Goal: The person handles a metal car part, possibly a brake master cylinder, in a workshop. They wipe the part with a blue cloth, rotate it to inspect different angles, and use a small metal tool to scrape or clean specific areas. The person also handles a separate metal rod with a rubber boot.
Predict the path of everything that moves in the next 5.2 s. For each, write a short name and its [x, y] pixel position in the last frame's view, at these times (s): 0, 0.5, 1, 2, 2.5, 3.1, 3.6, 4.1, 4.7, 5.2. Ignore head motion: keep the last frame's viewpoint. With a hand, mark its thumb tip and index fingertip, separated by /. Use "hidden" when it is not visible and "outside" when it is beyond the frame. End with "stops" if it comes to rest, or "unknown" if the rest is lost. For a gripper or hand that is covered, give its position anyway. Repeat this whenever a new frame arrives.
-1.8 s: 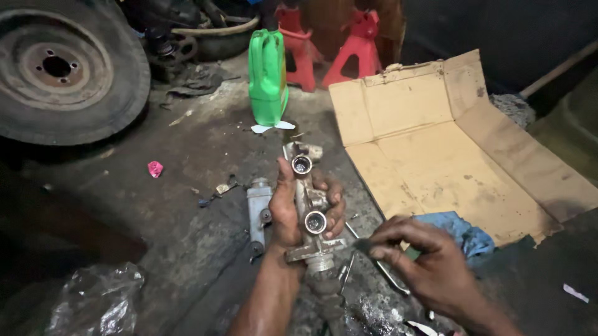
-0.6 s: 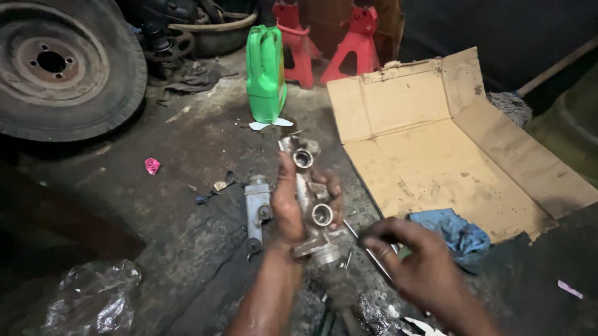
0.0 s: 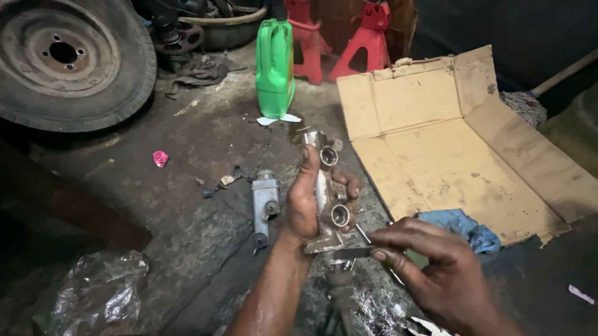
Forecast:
metal brake master cylinder with rubber boot: [332, 209] [336, 213] [341, 213] [325, 206] [332, 210] [334, 207] [326, 201] [348, 190] [345, 194] [351, 196]
small flat metal scraper blade: [355, 253] [342, 259] [345, 256] [369, 252] [351, 259] [352, 262] hidden hidden [384, 225] [383, 228]
left hand: [302, 150]/[340, 178] [322, 152]/[353, 162] [339, 153]/[358, 163] [292, 147]/[331, 173] [302, 146]/[343, 178] [301, 152]/[340, 176] [279, 149]/[332, 171] [361, 167]/[361, 160] [344, 171]/[362, 133] [355, 173]/[360, 139]
right hand: [378, 257]/[370, 239] [375, 273]/[353, 260] [377, 269]/[353, 259] [376, 256]/[367, 251] [372, 266]/[362, 260] [383, 268]/[364, 260] [358, 300]/[364, 295] [370, 279]/[370, 275] [401, 230]/[397, 222] [392, 231]/[389, 225]

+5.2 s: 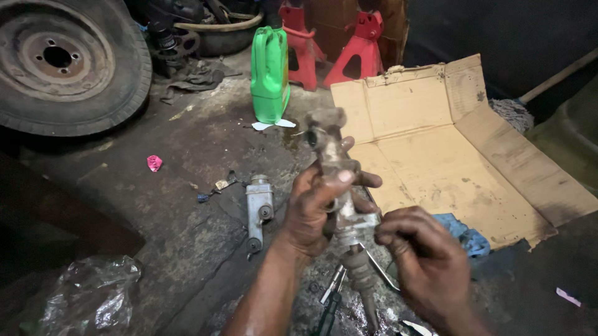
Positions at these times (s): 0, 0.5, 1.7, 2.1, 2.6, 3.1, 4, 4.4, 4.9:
metal brake master cylinder with rubber boot: [344, 200] [343, 200] [335, 200] [334, 202] [331, 202] [335, 207] [333, 199] [341, 203] [335, 200]
small flat metal scraper blade: [376, 231] [378, 230] [371, 230] [369, 229] [360, 232] [367, 229] [366, 234] [357, 241] [367, 232]
left hand: [348, 177]/[353, 143] [345, 173]/[349, 150] [308, 156]/[348, 154] [309, 157]/[348, 159] [305, 161]/[348, 159] [308, 163]/[356, 161] [318, 150]/[349, 158] [336, 158]/[361, 169] [317, 155]/[345, 155]
right hand: [385, 234]/[381, 229] [387, 234]/[378, 228] [381, 235]/[379, 228] [387, 237]/[377, 226] [383, 241]/[372, 228] [376, 238]/[369, 237] [385, 237]/[382, 233] [374, 247]/[374, 240] [382, 240]/[382, 236]

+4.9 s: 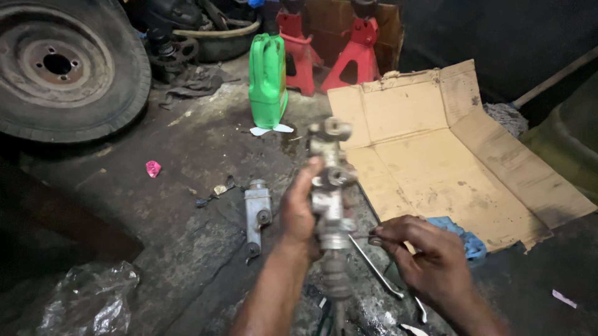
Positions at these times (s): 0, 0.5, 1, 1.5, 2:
metal brake master cylinder with rubber boot: [331, 203] [327, 198] [326, 201] [343, 206] [342, 203]
small flat metal scraper blade: [363, 235] [361, 233] [362, 242] [345, 253] [350, 246]
left hand: [312, 160]/[340, 159] [287, 161]/[336, 162] [307, 164]/[343, 177] [346, 174]/[355, 181] [343, 170]/[349, 180]
right hand: [377, 243]/[377, 239] [370, 241]/[373, 234] [372, 246]/[370, 237] [370, 259]/[364, 248] [387, 244]/[370, 241]

